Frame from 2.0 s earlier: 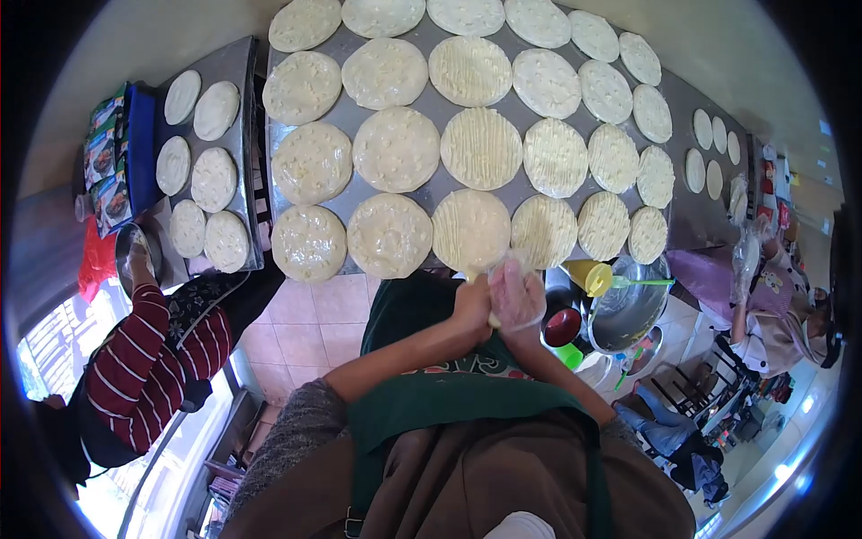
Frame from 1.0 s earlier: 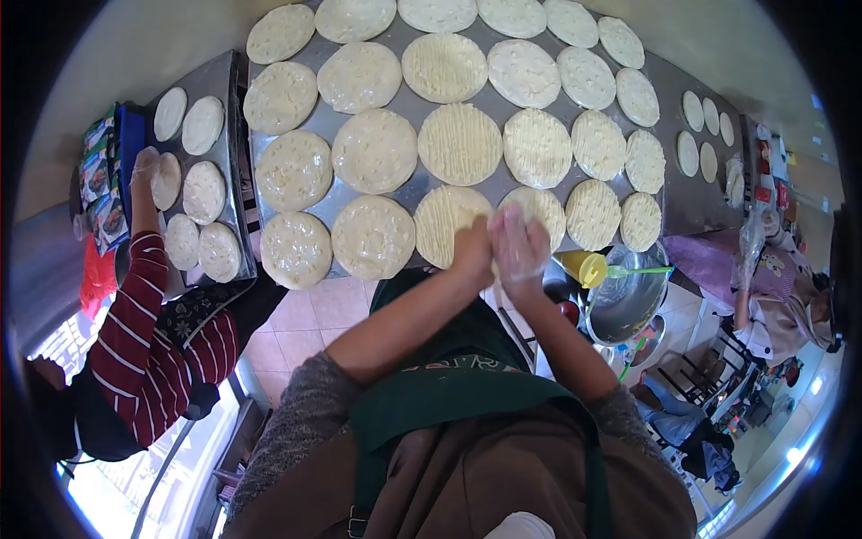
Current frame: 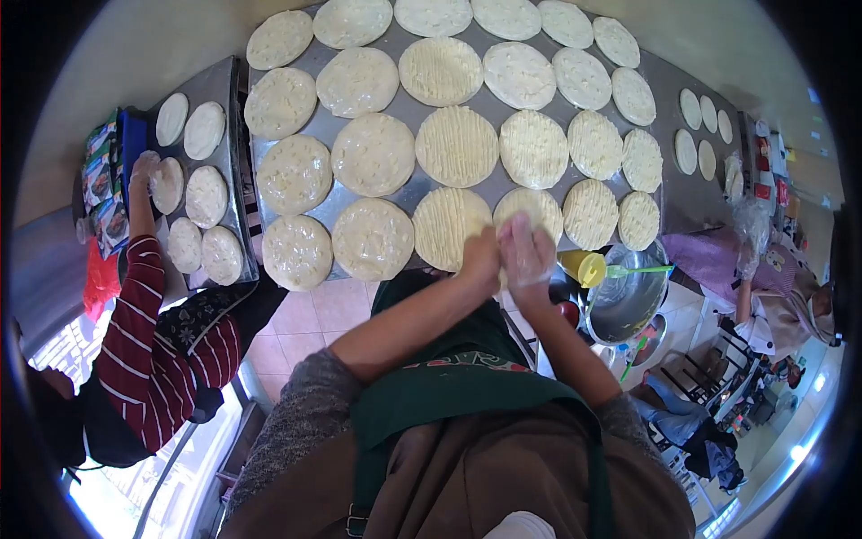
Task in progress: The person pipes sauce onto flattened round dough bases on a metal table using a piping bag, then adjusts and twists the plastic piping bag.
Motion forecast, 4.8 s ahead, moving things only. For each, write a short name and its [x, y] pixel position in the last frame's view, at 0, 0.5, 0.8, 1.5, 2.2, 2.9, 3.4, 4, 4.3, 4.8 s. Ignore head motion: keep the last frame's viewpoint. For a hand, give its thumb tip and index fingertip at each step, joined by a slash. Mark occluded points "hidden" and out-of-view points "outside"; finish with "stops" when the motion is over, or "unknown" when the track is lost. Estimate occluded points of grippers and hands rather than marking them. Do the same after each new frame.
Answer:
clear plastic piping bag of pale sauce: [501, 259] [504, 286] [510, 248] [517, 270] [500, 263] [506, 265] [514, 262] [511, 262] [508, 276] [510, 287]
left hand: [491, 230]/[505, 239] [499, 249]/[512, 258] [501, 226]/[514, 235] [504, 240]/[509, 249] [507, 251]/[501, 245] [506, 241]/[525, 244] [501, 221]/[511, 235] [503, 231]/[520, 236] [505, 244]/[520, 251] [508, 248]/[521, 255]
right hand: [521, 220]/[505, 244] [522, 244]/[509, 262] [527, 217]/[515, 236] [535, 234]/[527, 249] [494, 230]/[493, 231] [522, 241]/[509, 256] [548, 233]/[535, 248] [514, 240]/[530, 219] [514, 247]/[521, 235] [517, 257]/[535, 229]

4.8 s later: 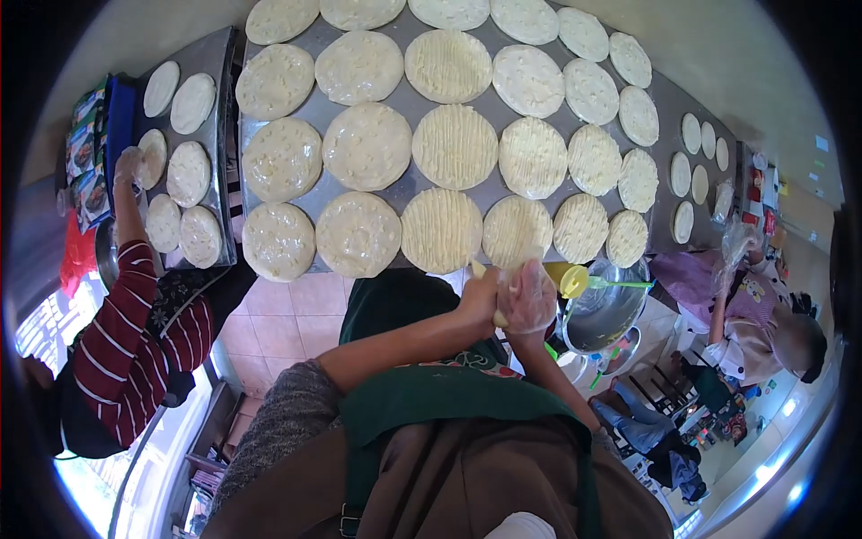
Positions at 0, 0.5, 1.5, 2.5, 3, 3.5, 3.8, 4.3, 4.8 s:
clear plastic piping bag of pale sauce: [497, 299] [508, 277] [380, 240] [273, 108] [226, 66] [325, 65] [326, 110] [339, 42] [327, 19]
left hand: [497, 258]/[510, 266] [506, 251]/[520, 256] [396, 262]/[383, 218] [227, 135]/[241, 88] [182, 51]/[208, 79] [246, 61]/[279, 59] [292, 103]/[304, 65] [298, 88]/[334, 78] [305, 67]/[311, 87]
right hand: [508, 272]/[531, 248] [521, 258]/[529, 252] [367, 298]/[349, 197] [285, 163]/[297, 111] [258, 124]/[272, 141] [309, 150]/[318, 161] [345, 90]/[337, 134] [339, 10]/[312, 53] outside/[325, 23]

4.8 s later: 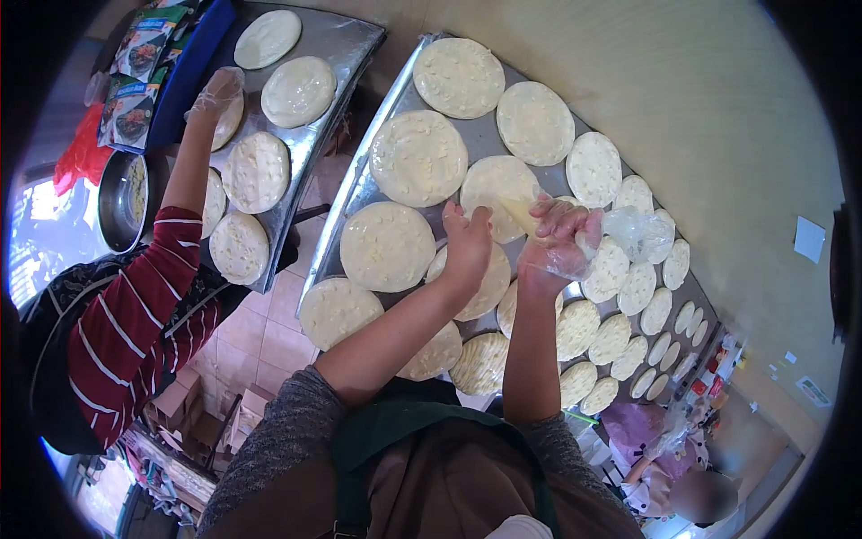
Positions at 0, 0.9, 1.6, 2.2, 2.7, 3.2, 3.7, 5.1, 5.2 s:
clear plastic piping bag of pale sauce: [566, 226] [556, 207] [542, 213] [559, 176] [561, 182] [565, 190] [568, 198] [587, 199] [570, 240]
left hand: [486, 206]/[462, 205] [465, 215]/[473, 216] [493, 186]/[517, 192] [510, 168]/[532, 182] [513, 172]/[536, 188] [520, 178]/[541, 192] [522, 183]/[546, 199] [543, 190]/[564, 206] [531, 215]/[552, 231]
right hand: [602, 218]/[564, 233] [581, 196]/[545, 214] [548, 189]/[523, 206] [560, 169]/[534, 175] [557, 169]/[541, 180] [563, 177]/[543, 185] [568, 190]/[549, 195] [585, 193]/[568, 198] [583, 233]/[561, 234]

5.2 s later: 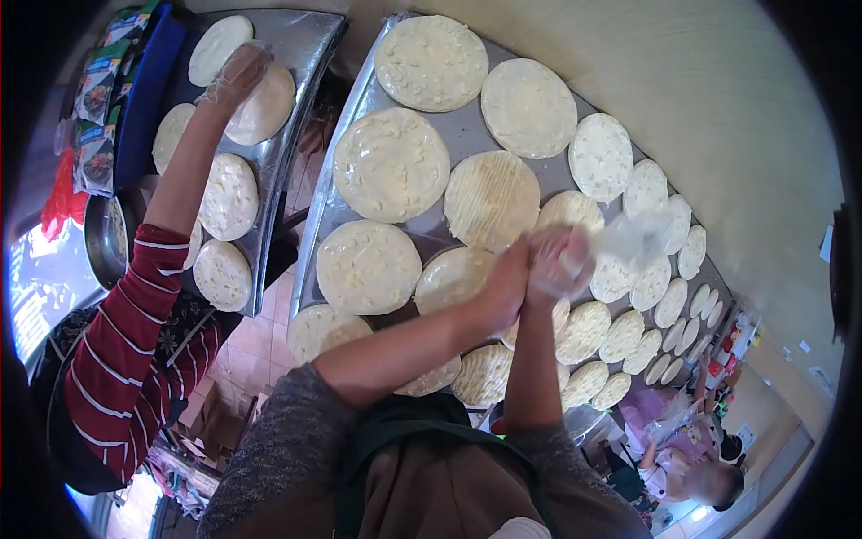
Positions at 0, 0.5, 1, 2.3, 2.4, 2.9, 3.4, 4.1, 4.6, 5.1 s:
clear plastic piping bag of pale sauce: [574, 256] [571, 268] [577, 271] [600, 266] [611, 247] [519, 332] [489, 320] [487, 351] [496, 359] [499, 364]
left hand: [526, 226]/[553, 241] [529, 238]/[553, 249] [536, 240]/[558, 256] [555, 239]/[571, 257] [563, 227]/[579, 246] [467, 306]/[494, 305] [440, 299]/[469, 300] [449, 322]/[480, 322] [459, 330]/[486, 331] [465, 331]/[492, 332]
right hand: [589, 251]/[563, 250] [597, 264]/[564, 255] [590, 259]/[571, 266] [613, 255]/[589, 258] [615, 239]/[593, 246] [531, 325]/[509, 334] [468, 310]/[465, 324] [502, 346]/[476, 344] [502, 350]/[482, 349] [502, 354]/[486, 360]

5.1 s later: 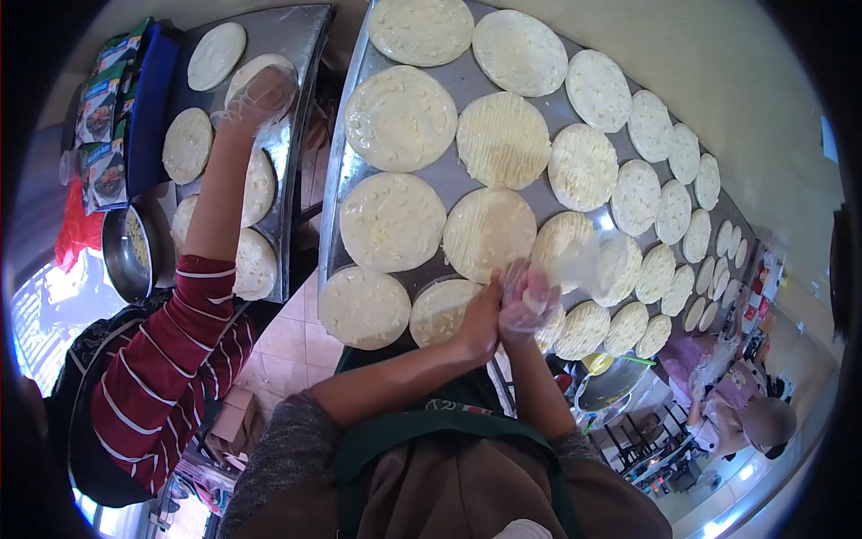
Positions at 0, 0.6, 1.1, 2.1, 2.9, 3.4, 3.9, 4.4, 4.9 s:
clear plastic piping bag of pale sauce: [539, 292] [566, 249] [573, 247] [585, 249] [570, 293] [572, 294] [586, 279] [590, 251] [553, 356]
left hand: [498, 265]/[526, 265] [515, 240]/[544, 241] [527, 243]/[552, 251] [546, 246]/[569, 247] [547, 280]/[565, 279] [550, 285]/[568, 284] [558, 267]/[577, 268] [558, 250]/[577, 250] [537, 359]/[542, 346]
right hand: [541, 274]/[525, 288] [542, 241]/[544, 251] [585, 249]/[554, 250] [583, 243]/[566, 252] [564, 271]/[561, 288] [574, 276]/[564, 287] [584, 270]/[570, 278] [571, 239]/[567, 252] [544, 363]/[531, 369]

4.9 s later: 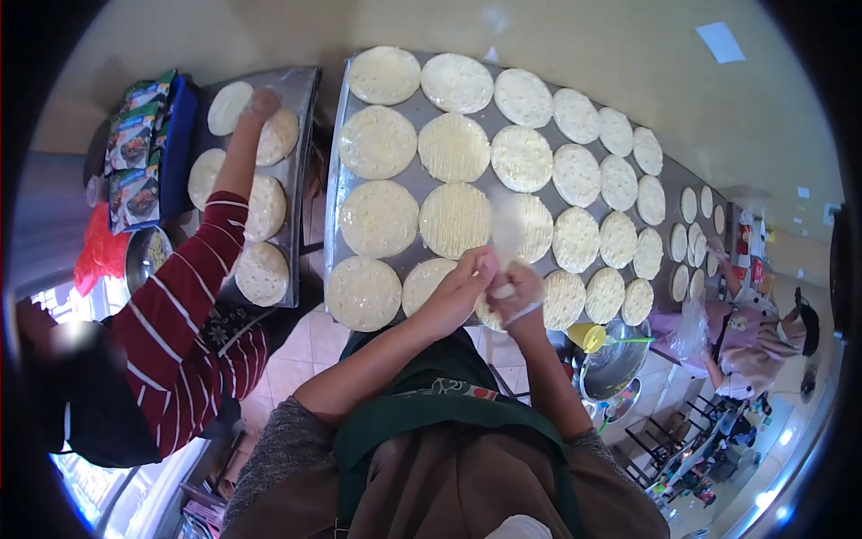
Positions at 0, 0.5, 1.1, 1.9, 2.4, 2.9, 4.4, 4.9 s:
clear plastic piping bag of pale sauce: [504, 263] [502, 304] [521, 328] [539, 314] [526, 404] [482, 384] [487, 370] [494, 358]
left hand: [487, 258]/[497, 264] [508, 304]/[508, 335] [502, 246]/[496, 283] [552, 379]/[544, 394] [520, 418]/[524, 414] [480, 396]/[488, 387] [483, 385]/[495, 382] [488, 374]/[498, 373]
right hand: [496, 265]/[493, 283] [498, 349]/[484, 348] [542, 364]/[527, 372] [489, 324]/[478, 303] [434, 316]/[436, 307] [418, 299]/[427, 291] [440, 296]/[438, 291] [445, 292]/[445, 288]

